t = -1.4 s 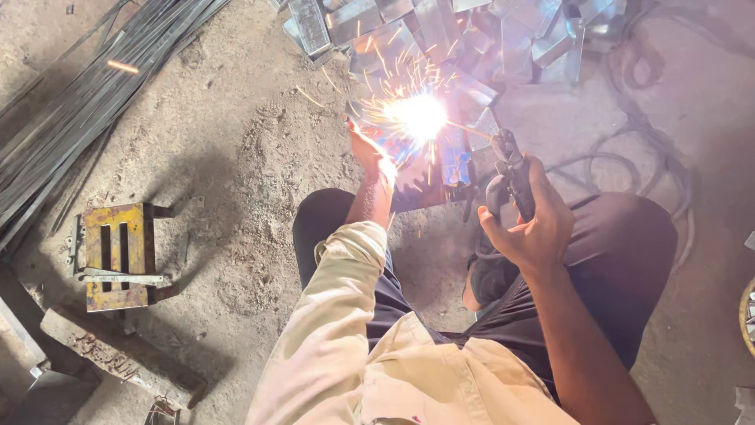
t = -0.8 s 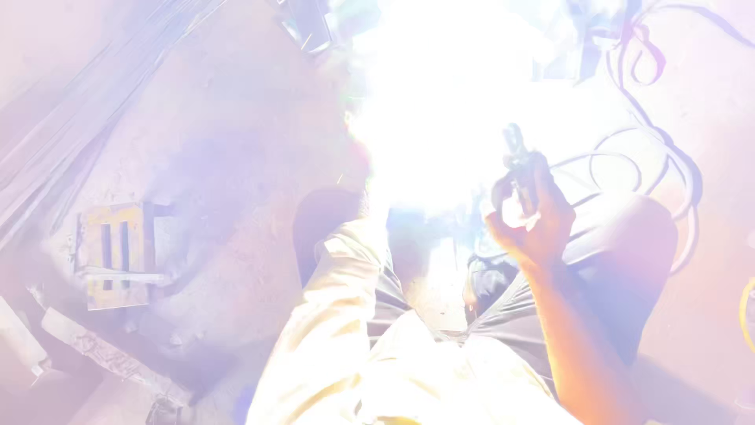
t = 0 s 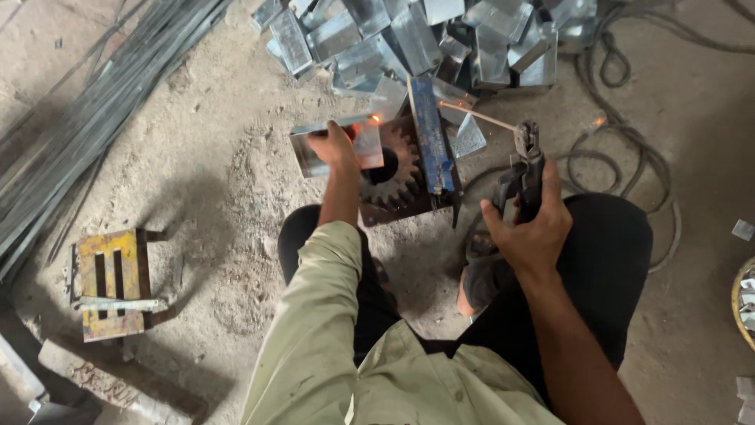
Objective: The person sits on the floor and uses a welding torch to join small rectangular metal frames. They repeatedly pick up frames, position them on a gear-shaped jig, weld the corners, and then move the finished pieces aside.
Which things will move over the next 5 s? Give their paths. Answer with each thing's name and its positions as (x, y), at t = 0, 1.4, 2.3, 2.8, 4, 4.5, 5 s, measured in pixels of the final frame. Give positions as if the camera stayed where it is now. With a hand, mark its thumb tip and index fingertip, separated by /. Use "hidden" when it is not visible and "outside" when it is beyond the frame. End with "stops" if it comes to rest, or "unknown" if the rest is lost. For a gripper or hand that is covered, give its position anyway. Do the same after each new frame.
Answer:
welding electrode holder: (526, 177) (532, 182) (524, 162) (585, 169) (645, 309) (635, 279) (635, 279)
rectangular sheet-metal box: hidden (348, 308) (329, 303) (329, 303) (321, 274) (348, 268) (371, 262)
left hand: (333, 117)/(323, 115) (366, 326)/(344, 303) (360, 322)/(360, 300) (338, 322)/(311, 295) (347, 330)/(346, 283) (371, 319)/(378, 249) (388, 307)/(384, 239)
right hand: (487, 203)/(545, 154) (481, 200)/(508, 173) (490, 204)/(532, 148) (534, 200)/(594, 150) (708, 346)/(645, 296) (518, 319)/(528, 300) (494, 343)/(489, 325)

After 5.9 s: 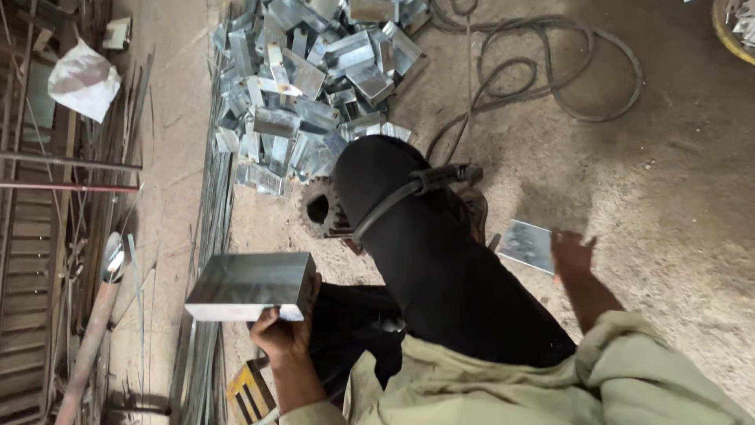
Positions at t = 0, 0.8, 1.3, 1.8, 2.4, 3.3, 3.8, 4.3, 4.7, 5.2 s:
welding electrode holder: (446, 176) (446, 176) (446, 176) (446, 176) (446, 176) (446, 176) (408, 110) (254, 133) (254, 186) (241, 206)
rectangular sheet-metal box: (251, 286) (255, 235) (274, 235) (256, 223) (296, 224) (289, 232) (280, 215) (274, 227) (271, 231) (265, 230)
rectangular sheet-metal box: (528, 246) (390, 197) (271, 155) (306, 188) (328, 175) (428, 287) stops
left hand: (276, 315)/(266, 272) (247, 269)/(239, 250) (256, 256)/(251, 240) (239, 239)/(242, 236) (274, 233)/(269, 222) (270, 232)/(270, 226) (269, 227)/(248, 220) (272, 231)/(254, 222) (271, 228)/(253, 220) (273, 237)/(259, 224)

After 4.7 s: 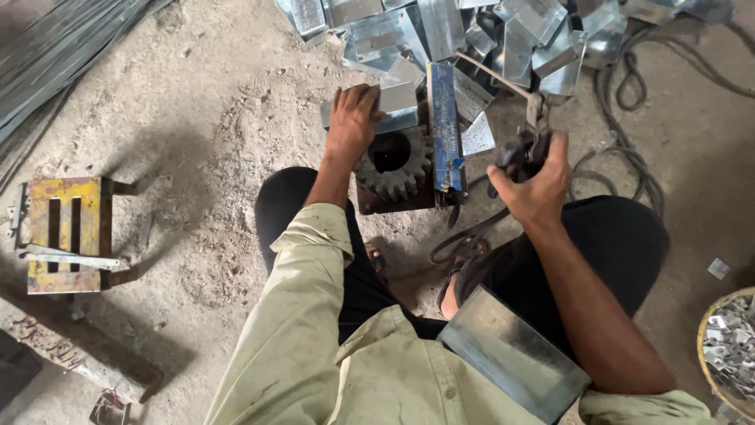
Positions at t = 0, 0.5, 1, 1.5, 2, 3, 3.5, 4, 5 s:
welding electrode holder: (532, 142) (515, 153) (510, 160) (517, 154) (513, 154) (529, 147) (529, 150) (548, 155) (522, 156)
rectangular sheet-metal box: (372, 111) (375, 107) (373, 103) (371, 103) (374, 104) (375, 102) (371, 101) (395, 104) (391, 106)
left hand: (382, 114)/(377, 87) (379, 127)/(385, 102) (373, 131)/(374, 102) (377, 129)/(372, 103) (378, 127)/(375, 105) (384, 117)/(373, 100) (368, 105)/(365, 104) (381, 99)/(390, 98) (382, 98)/(388, 98)
right hand: (494, 164)/(535, 141) (484, 178)/(518, 137) (484, 182)/(516, 135) (489, 178)/(521, 137) (487, 182)/(518, 135) (495, 170)/(527, 131) (493, 175)/(532, 134) (509, 170)/(554, 134) (490, 178)/(527, 139)

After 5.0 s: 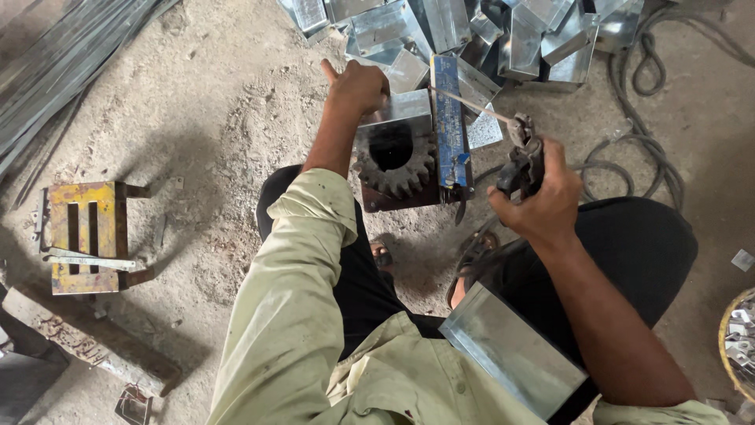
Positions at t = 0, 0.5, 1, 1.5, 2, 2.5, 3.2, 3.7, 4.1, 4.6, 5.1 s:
welding electrode holder: (524, 159) (526, 158) (524, 158) (529, 151) (556, 143) (556, 142) (539, 142) (526, 150) (525, 148) (551, 139) (555, 145)
rectangular sheet-metal box: (387, 113) (389, 110) (389, 110) (389, 110) (389, 110) (387, 114) (382, 107) (384, 101) (389, 95) (391, 92) (379, 87)
left hand: (380, 101)/(386, 101) (369, 83)/(378, 83) (368, 76)/(373, 76) (357, 54)/(364, 49) (385, 71)/(364, 30) (400, 132)/(400, 129) (387, 110)/(389, 108) (380, 109)/(384, 97) (384, 104)/(382, 85) (391, 88)/(382, 88) (372, 87)/(367, 88)
right hand: (492, 183)/(529, 142) (493, 181)/(528, 143) (494, 181)/(527, 139) (500, 179)/(532, 136) (513, 165)/(557, 136) (515, 163)/(559, 129) (506, 166)/(542, 131) (498, 176)/(529, 139) (499, 173)/(526, 142) (512, 166)/(548, 136) (514, 168)/(556, 134)

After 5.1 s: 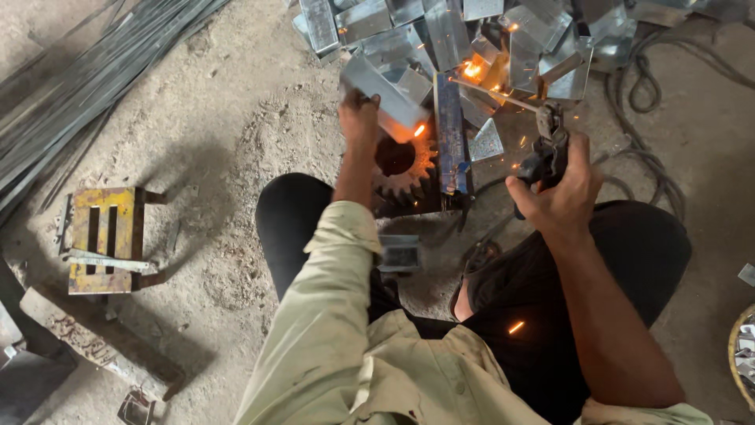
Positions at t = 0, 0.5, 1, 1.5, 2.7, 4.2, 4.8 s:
welding electrode holder: (549, 149) (527, 159) (514, 164) (521, 161) (644, 150) (635, 142) (674, 149)
rectangular sheet-metal box: (383, 97) (385, 119) (385, 116) (385, 116) hidden hidden hidden
rectangular sheet-metal box: (398, 254) (398, 254) (398, 254) (398, 254) (398, 254) (392, 246) (471, 230)
left hand: (376, 97)/(372, 99) (384, 104)/(389, 103) (379, 81)/(380, 71) (349, 49)/(349, 42) (430, 72)/(417, 54) (416, 264)/(409, 259) (445, 243)/(459, 201)
right hand: (509, 171)/(549, 139) (495, 183)/(531, 153) (489, 189)/(519, 154) (495, 187)/(518, 157) (599, 170)/(652, 141) (587, 163)/(634, 133) (623, 169)/(670, 143)

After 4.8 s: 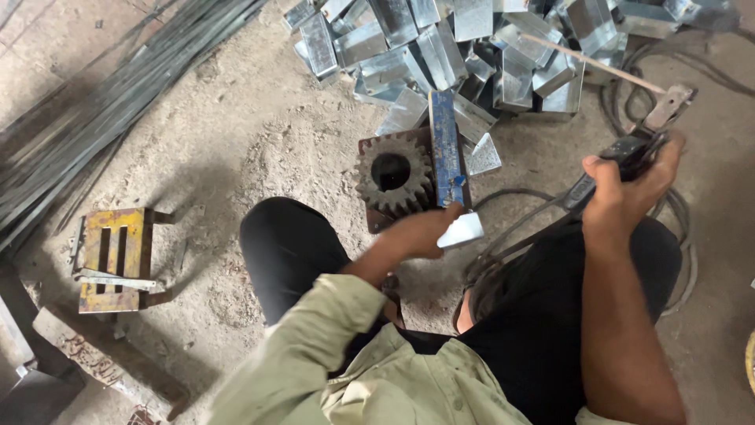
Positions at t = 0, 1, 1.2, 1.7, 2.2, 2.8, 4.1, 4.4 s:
welding electrode holder: (637, 144) (492, 181) (491, 181) (487, 177) (483, 167) (503, 166) (491, 164) (493, 167)
rectangular sheet-metal box: (458, 230) (383, 138) (379, 132) (379, 132) (379, 132) (388, 129) stops
left hand: (440, 249)/(452, 208) (393, 148)/(393, 109) (377, 127)/(377, 88) (325, 96)/(315, 74) (324, 90)/(313, 72) (401, 144)/(385, 109) (384, 123)/(389, 123) (385, 125)/(389, 128)
right hand: (593, 165)/(634, 139) (463, 200)/(494, 174) (465, 200)/(494, 172) (460, 194)/(489, 164) (459, 187)/(481, 164) (472, 183)/(507, 160) (466, 186)/(492, 163) (467, 186)/(495, 159)

